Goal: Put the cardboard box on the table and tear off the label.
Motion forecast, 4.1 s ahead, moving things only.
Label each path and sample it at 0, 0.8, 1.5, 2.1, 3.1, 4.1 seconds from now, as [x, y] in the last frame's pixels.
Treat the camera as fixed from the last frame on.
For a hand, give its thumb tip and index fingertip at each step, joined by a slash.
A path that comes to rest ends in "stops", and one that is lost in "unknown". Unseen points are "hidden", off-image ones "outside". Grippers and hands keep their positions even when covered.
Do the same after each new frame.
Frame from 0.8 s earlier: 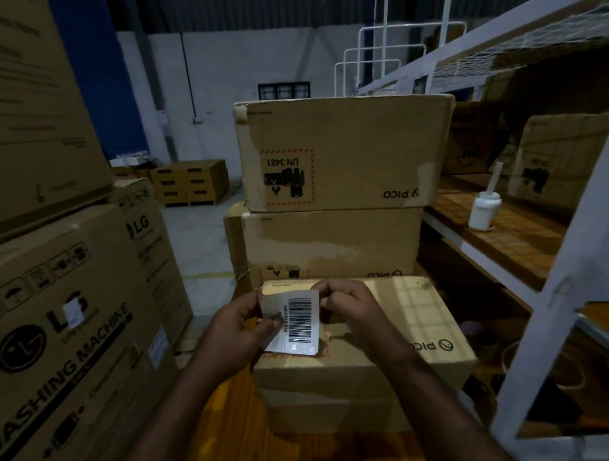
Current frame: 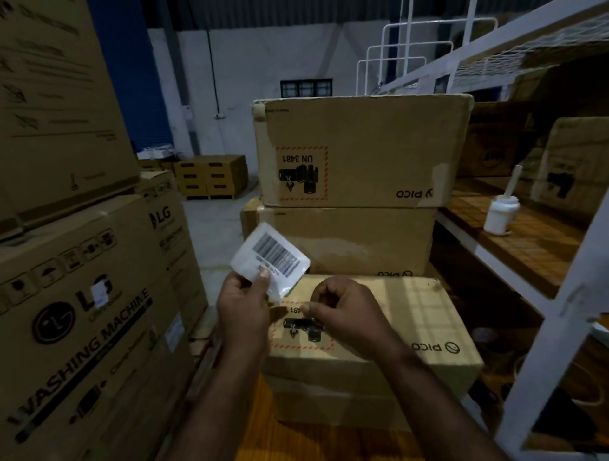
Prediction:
white barcode label: [271, 260] [272, 264] [272, 261] [276, 259] [280, 258] [244, 270]
left hand: [263, 273]/[263, 264] [263, 275]/[254, 273] [265, 271]/[258, 268] [268, 270]/[262, 269] [271, 269]/[267, 267] [224, 274]/[232, 270]
right hand: [302, 306]/[313, 308] [291, 312]/[304, 314] [300, 321]/[294, 312] [291, 322]/[291, 325] [290, 287]/[293, 275] [256, 273]/[252, 269]

